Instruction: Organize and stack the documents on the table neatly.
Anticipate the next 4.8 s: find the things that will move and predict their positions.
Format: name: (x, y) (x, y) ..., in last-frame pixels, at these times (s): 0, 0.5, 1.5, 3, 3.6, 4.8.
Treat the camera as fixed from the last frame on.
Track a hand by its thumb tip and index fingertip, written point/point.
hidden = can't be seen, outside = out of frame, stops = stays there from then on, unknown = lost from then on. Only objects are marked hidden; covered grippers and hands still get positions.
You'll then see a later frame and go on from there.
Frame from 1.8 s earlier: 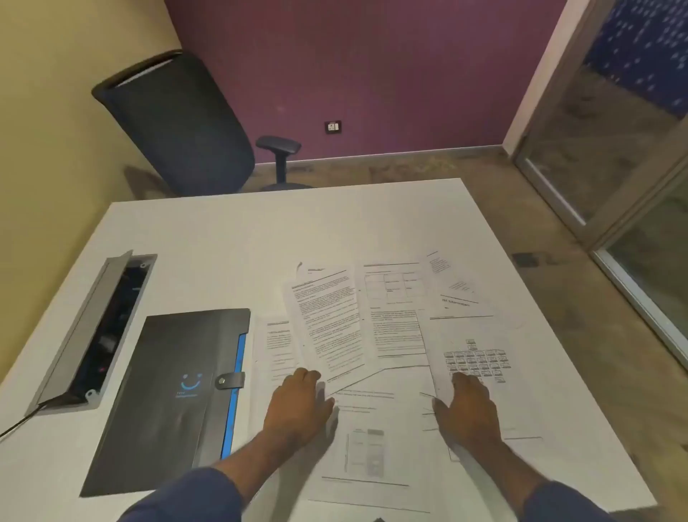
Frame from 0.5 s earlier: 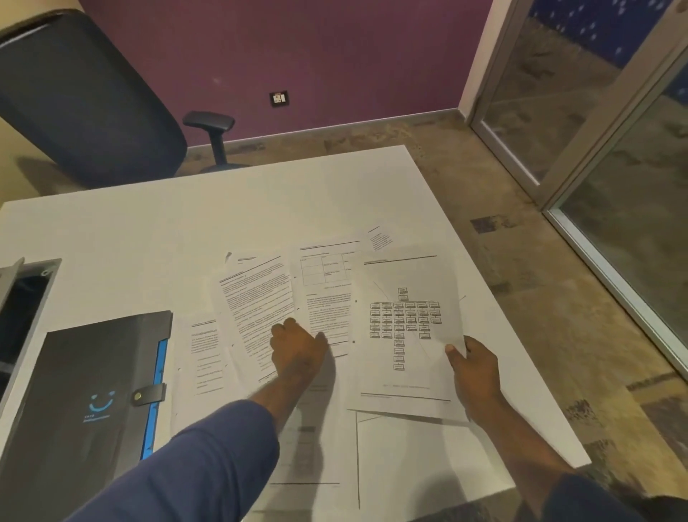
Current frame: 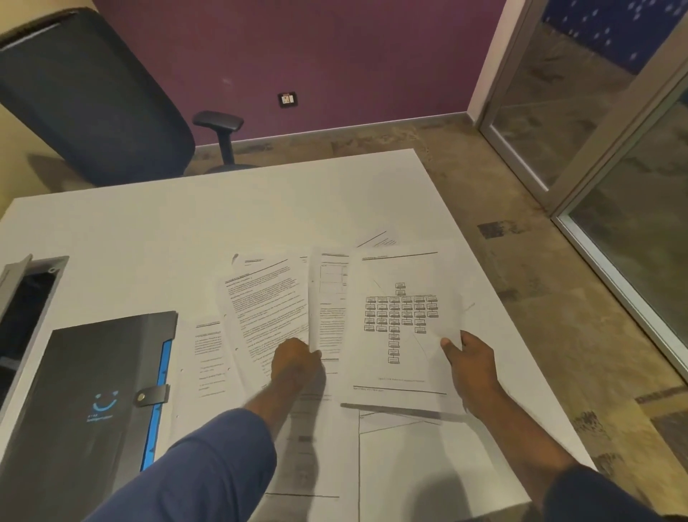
stack of printed papers: (401, 326) (364, 338) (377, 355) (363, 366) (320, 363) (270, 324)
sheet with gray figure: (310, 457) (310, 457) (310, 457) (287, 392) (239, 377) hidden
left hand: (315, 353)/(310, 362) (330, 386)/(328, 363) (277, 359)/(245, 357) (277, 417)/(253, 414) (235, 391)/(234, 374) (225, 363)/(211, 331)
right hand: (444, 340)/(438, 332) (402, 344)/(402, 343) (417, 358)/(406, 346) (398, 374)/(396, 358) (364, 365)/(360, 350) (303, 336)/(297, 309)

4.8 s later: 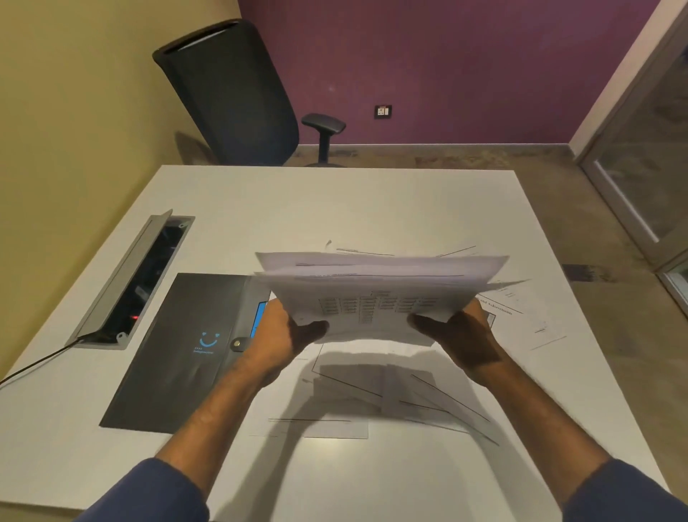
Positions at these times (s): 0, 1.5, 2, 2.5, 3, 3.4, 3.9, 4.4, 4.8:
stack of printed papers: (378, 299) (468, 352) (469, 364) (463, 378) (463, 374) (458, 357) (416, 341) (416, 295) (412, 288)
bordered title sheet bundle: hidden (370, 332) (385, 335) (410, 325) (377, 308) (367, 304) hidden hidden hidden
left hand: (330, 325)/(326, 294) (352, 353)/(324, 324) (362, 347)/(355, 347) (409, 350)/(402, 347) (329, 294)/(329, 309) (311, 288)/(313, 310) (382, 334)/(376, 326) (381, 310)/(372, 292) (373, 297)/(363, 263)
right hand: (406, 317)/(411, 289) (503, 357)/(504, 343) (503, 373)/(504, 362) (494, 384)/(493, 374) (494, 384)/(492, 371) (470, 361)/(467, 347) (457, 340)/(445, 335) (447, 316)/(448, 301) (441, 317)/(443, 293)

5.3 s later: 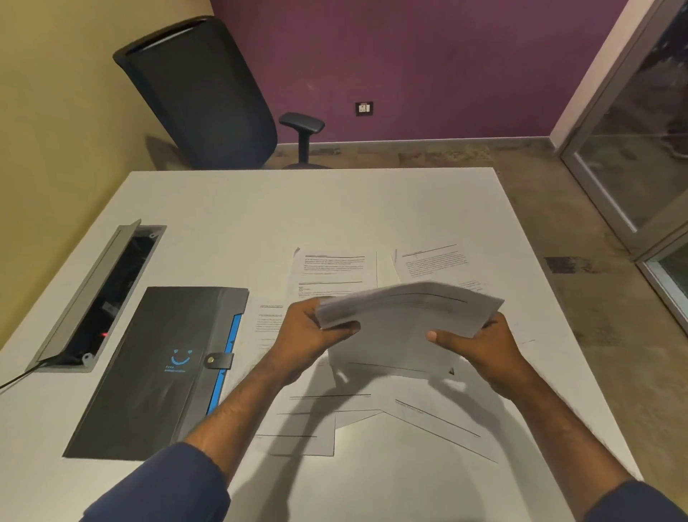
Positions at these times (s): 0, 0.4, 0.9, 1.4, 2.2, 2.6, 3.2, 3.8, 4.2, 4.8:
stack of printed papers: (400, 328) (405, 336) (407, 324) (406, 329) (402, 349) (422, 353) (371, 372) (380, 310) (371, 319) (372, 337)
sheets with icon list: (329, 307) (329, 307) (319, 339) (314, 336) (292, 353) (276, 319) (350, 380) hidden hidden hidden
left hand: (358, 330)/(355, 314) (367, 333)/(365, 309) (313, 357)/(279, 339) (292, 351)/(283, 352) (265, 376)/(243, 356) (235, 343)/(239, 331) (320, 379)/(321, 365) (339, 335)/(338, 311) (336, 327)/(331, 292) (337, 328)/(333, 308)
right hand: (428, 337)/(434, 307) (435, 338)/(446, 314) (442, 325)/(438, 320) (438, 328)/(437, 319) (433, 343)/(429, 333) (452, 349)/(452, 340) (421, 350)/(415, 340) (415, 325)/(417, 308) (407, 326)/(409, 299) (408, 336)/(409, 316)

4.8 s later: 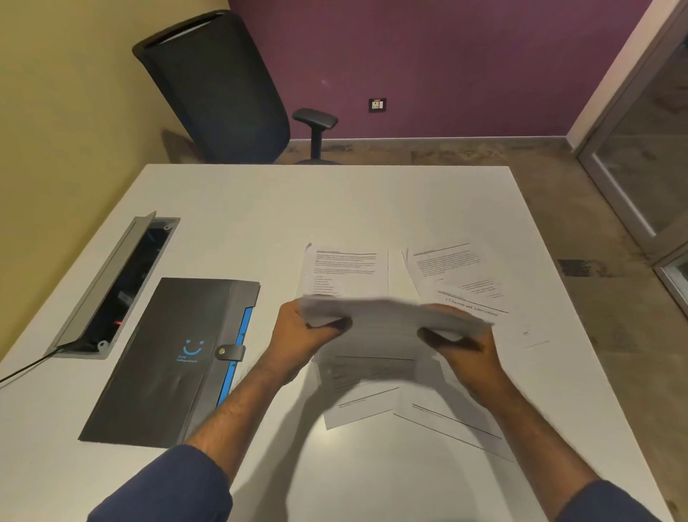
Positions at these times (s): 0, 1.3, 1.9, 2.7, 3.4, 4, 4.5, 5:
stack of printed papers: (385, 334) (326, 319) (320, 373) (339, 355) (346, 372) (358, 395) (382, 363) (377, 302)
sheets with award pictures: hidden (462, 368) (466, 367) (459, 307) (456, 294) (422, 253) (385, 342) hidden
left hand: (350, 323)/(346, 304) (293, 314)/(286, 310) (295, 363)/(293, 350) (311, 337)/(306, 333) (320, 353)/(315, 350) (324, 357)/(323, 352) (325, 360)/(335, 365) (347, 318)/(339, 298)
right hand: (421, 334)/(422, 314) (453, 347)/(467, 338) (491, 378)/(521, 383) (491, 310)/(505, 309) (494, 307)/(491, 301) (471, 261)/(467, 249) (423, 348)/(417, 335) (409, 313)/(412, 293)

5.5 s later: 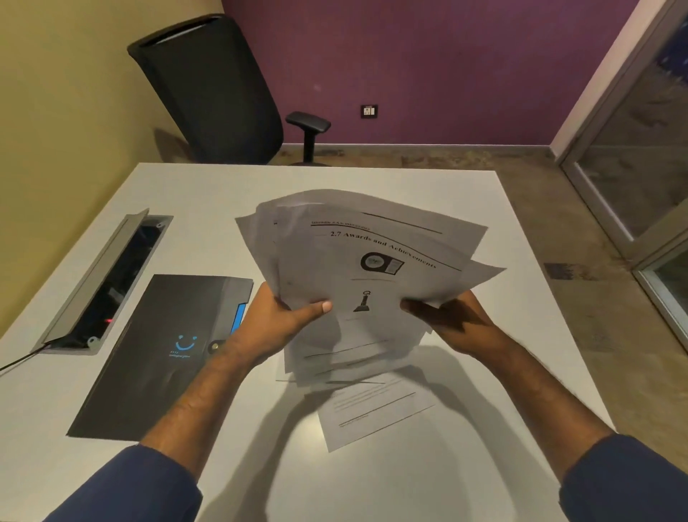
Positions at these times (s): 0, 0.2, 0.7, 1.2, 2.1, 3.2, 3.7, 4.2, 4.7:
stack of printed papers: (363, 288) (364, 280) (360, 295) (360, 327) (351, 320) (355, 351) (355, 302) (372, 275) (379, 303)
stapled text document: (345, 266) (345, 266) (345, 266) (345, 266) hidden (336, 266) (386, 197) (403, 196) (386, 233)
left hand: (334, 304)/(318, 267) (329, 307)/(320, 266) (326, 279)/(321, 263) (333, 328)/(328, 303) (312, 316)/(307, 316) (332, 357)/(329, 344) (325, 317)/(323, 296) (335, 292)/(327, 257) (343, 280)/(338, 269)
right hand: (405, 304)/(404, 265) (404, 312)/(406, 272) (400, 281)/(399, 276) (391, 332)/(392, 310) (379, 317)/(383, 303) (386, 351)/(396, 335) (383, 307)/(381, 282) (401, 284)/(409, 253) (410, 283)/(413, 266)

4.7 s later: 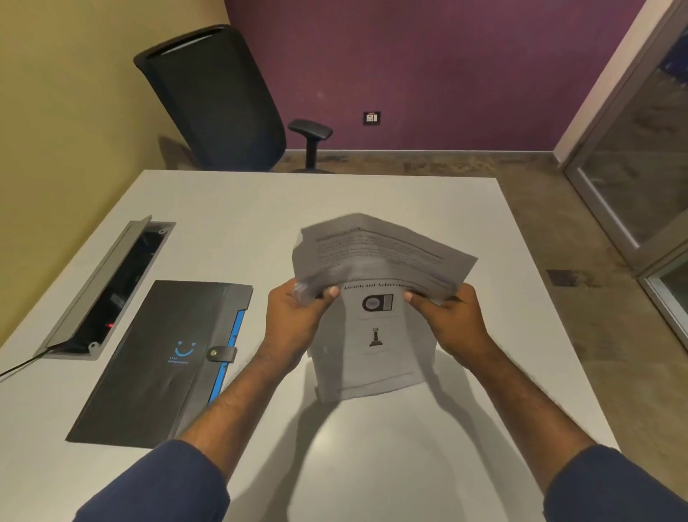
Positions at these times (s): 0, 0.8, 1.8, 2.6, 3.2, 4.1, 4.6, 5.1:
stack of printed papers: (374, 312) (377, 302) (343, 280) (357, 341) (358, 290) (366, 312) (354, 304) (362, 311)
left hand: (338, 289)/(333, 278) (325, 243)/(327, 251) (298, 269)/(293, 265) (278, 326)/(287, 330) (298, 310)/(294, 297) (326, 302)/(312, 285) (316, 304)/(312, 296) (311, 314)/(307, 303)
right hand: (405, 292)/(407, 276) (407, 295)/(421, 267) (406, 322)/(413, 312) (413, 347)/(404, 333) (410, 309)/(411, 309) (415, 296)/(415, 296) (399, 318)/(399, 305) (403, 333)/(418, 312)

